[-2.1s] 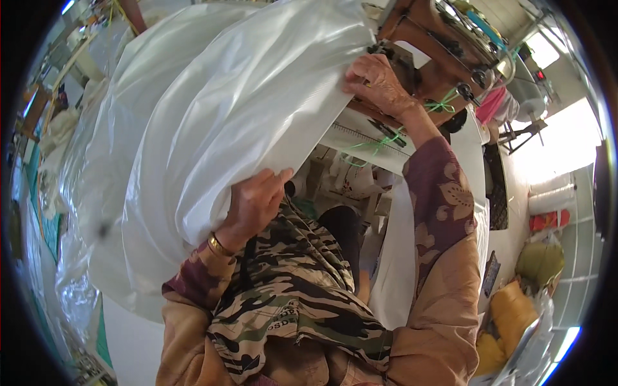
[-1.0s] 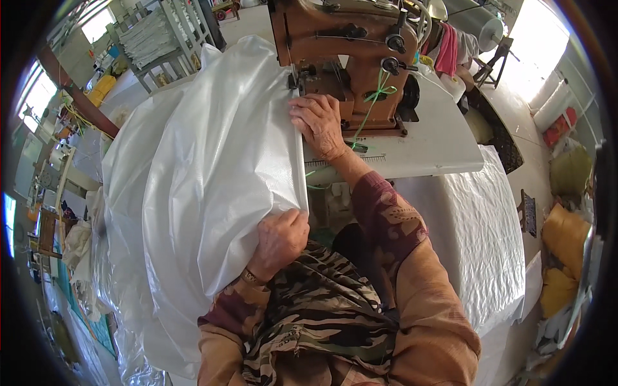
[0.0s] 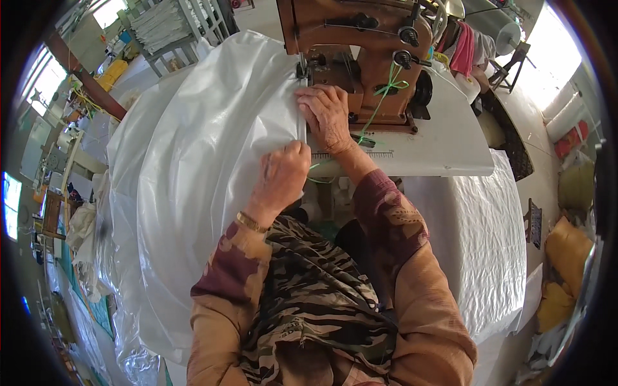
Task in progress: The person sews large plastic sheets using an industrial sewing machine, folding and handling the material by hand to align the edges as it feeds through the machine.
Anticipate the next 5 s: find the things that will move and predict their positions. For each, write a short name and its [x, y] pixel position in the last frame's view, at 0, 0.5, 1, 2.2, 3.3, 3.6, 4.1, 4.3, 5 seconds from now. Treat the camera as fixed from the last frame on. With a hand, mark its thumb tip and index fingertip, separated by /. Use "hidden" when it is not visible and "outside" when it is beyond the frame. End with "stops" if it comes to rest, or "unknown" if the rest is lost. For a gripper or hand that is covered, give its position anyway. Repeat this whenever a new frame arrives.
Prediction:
white woven plastic sheet: [214, 159] [208, 167] [199, 185] [205, 170] [197, 186] [200, 188] [191, 190] [190, 192] [177, 206]
left hand: [296, 163]/[299, 157] [300, 127]/[294, 116] [251, 230]/[230, 219] [165, 285]/[148, 269] [259, 218]/[252, 207] [265, 210]/[266, 206] [266, 202]/[268, 202] [272, 203]/[272, 197] [272, 204]/[272, 200]
right hand: [300, 107]/[300, 100] [304, 105]/[301, 97] [290, 183]/[300, 145] [324, 211]/[331, 225] [268, 275]/[271, 269] [334, 187]/[358, 173] [312, 188]/[314, 177] [289, 199]/[290, 187] [277, 215]/[262, 192]

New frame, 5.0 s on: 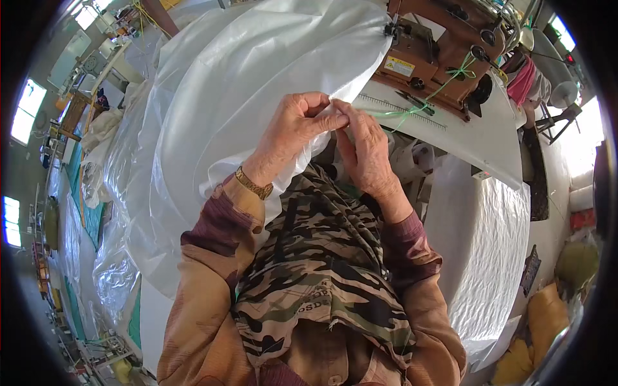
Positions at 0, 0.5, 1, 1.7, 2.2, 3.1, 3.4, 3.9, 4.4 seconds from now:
white woven plastic sheet: [246, 92] [247, 94] [239, 99] [223, 91] [247, 102] [242, 134] [241, 140] stops
left hand: [345, 117]/[342, 117] [333, 106]/[330, 115] [333, 98]/[329, 109] [332, 68]/[322, 73] [319, 140]/[324, 128] [327, 132]/[342, 129] [319, 128]/[332, 125] [335, 128]/[341, 129] [336, 131]/[346, 137]
right hand: [339, 134]/[339, 104] [329, 126]/[339, 113] [335, 128]/[331, 108] [286, 96]/[290, 83] [328, 150]/[326, 142] [356, 135]/[345, 124] [362, 137]/[350, 125] stops

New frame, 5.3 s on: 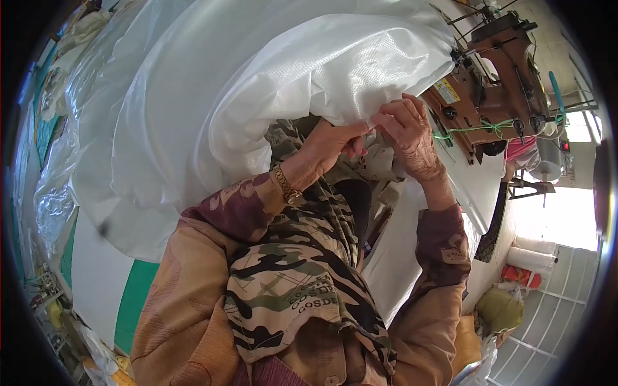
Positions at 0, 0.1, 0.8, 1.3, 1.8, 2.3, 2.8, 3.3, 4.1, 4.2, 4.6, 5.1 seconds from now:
white woven plastic sheet: [246, 87] [246, 87] [248, 82] [247, 85] [250, 87] [247, 87] [242, 89] [251, 82] [280, 62] [282, 60] [287, 51] [301, 36]
left hand: [369, 123]/[369, 134] [369, 123]/[368, 135] [368, 122]/[367, 127] [371, 122]/[368, 131] [372, 124]/[372, 132] [368, 117]/[368, 127] [369, 120]/[369, 126] [371, 124]/[371, 132] [370, 126]/[375, 122] [371, 129]/[371, 127] [372, 138]/[374, 132] [374, 116]/[374, 118]
right hand: [386, 131]/[378, 117] [386, 131]/[379, 118] [387, 142]/[382, 130] [388, 141]/[383, 129] [389, 136]/[382, 124] [386, 132]/[379, 120] [386, 132]/[380, 121] [381, 134]/[378, 118] [385, 140]/[389, 128] [390, 135]/[391, 123] [399, 111]/[402, 104] [397, 106]/[407, 98]

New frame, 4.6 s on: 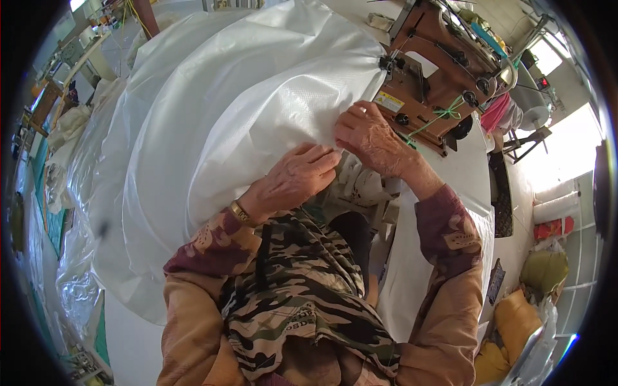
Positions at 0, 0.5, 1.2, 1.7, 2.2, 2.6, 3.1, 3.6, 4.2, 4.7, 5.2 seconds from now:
white woven plastic sheet: [232, 130] [237, 114] [240, 105] [265, 95] [279, 87] [271, 84] [262, 85] [259, 97] [256, 86] [243, 82] [234, 90]
left hand: [326, 178]/[326, 172] [320, 159]/[320, 161] [311, 151]/[312, 157] [336, 176]/[338, 176] [344, 153]/[346, 157] [367, 119]/[368, 117] [373, 95]/[377, 94] [346, 124]/[355, 116] [351, 109]/[362, 99] [357, 91]/[368, 85] [356, 72]/[357, 72]
right hand: [345, 143]/[344, 136] [340, 139]/[348, 128] [358, 105]/[367, 98] [367, 98]/[378, 85] [368, 99]/[375, 90] [373, 96]/[378, 87] [374, 94]/[378, 81] stops

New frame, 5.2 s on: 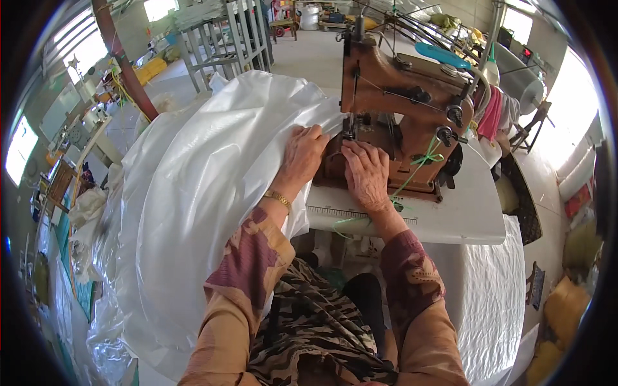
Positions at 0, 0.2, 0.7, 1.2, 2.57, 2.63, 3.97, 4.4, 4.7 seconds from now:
white woven plastic sheet: [212, 193] [205, 194] [204, 197] [207, 198] [201, 211] [201, 211] [188, 261] [204, 247] [206, 259]
black thread snips with green cord: [397, 206] [397, 206] [397, 206] [377, 201] [327, 125] [324, 123] [394, 209] stops
left hand: [323, 144]/[324, 143] [320, 138]/[323, 135] [290, 148]/[288, 142] [286, 146]/[281, 148] [286, 144]/[283, 145] [287, 145]/[284, 145] [171, 334]/[149, 334] [217, 324]/[202, 312] [239, 312]/[235, 287]
right hand: [349, 166]/[345, 148] [350, 163]/[345, 147] [347, 163]/[346, 146] [385, 215]/[389, 204] [330, 137]/[336, 131] [327, 134]/[334, 129] [263, 144]/[279, 117] [263, 233]/[253, 191] [307, 302]/[316, 260]

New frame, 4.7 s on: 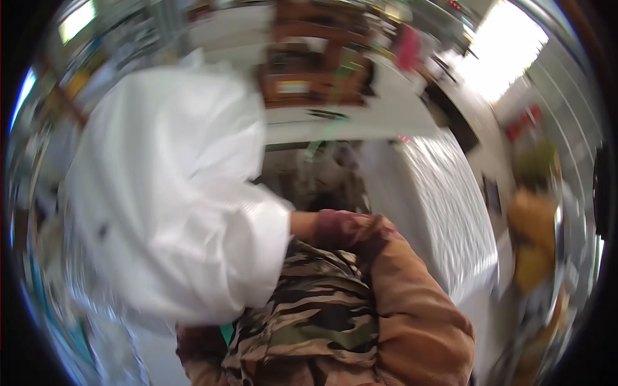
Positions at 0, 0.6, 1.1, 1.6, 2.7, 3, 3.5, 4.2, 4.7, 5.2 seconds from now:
white woven plastic sheet: [174, 193] [399, 171] [517, 298] hidden hidden hidden hidden hidden hidden hidden
clear plastic sheet: [92, 309] [92, 309] [92, 309] [92, 309] [92, 309] [92, 309] [92, 309] [115, 250] stops
left hand: [215, 243]/[205, 218] [384, 323]/[409, 263] [187, 161]/[189, 145] [204, 234]/[198, 223] [158, 255]/[141, 247] [165, 265]/[148, 254] [141, 234]/[145, 230] [155, 272]/[155, 271] [143, 271]/[143, 273] [141, 270]/[139, 271]
right hand: [274, 208]/[271, 165] [477, 239]/[491, 234] [490, 267]/[495, 264] [477, 197]/[477, 191] [225, 146]/[218, 126] [224, 145]/[217, 126] [222, 143]/[217, 125] stops

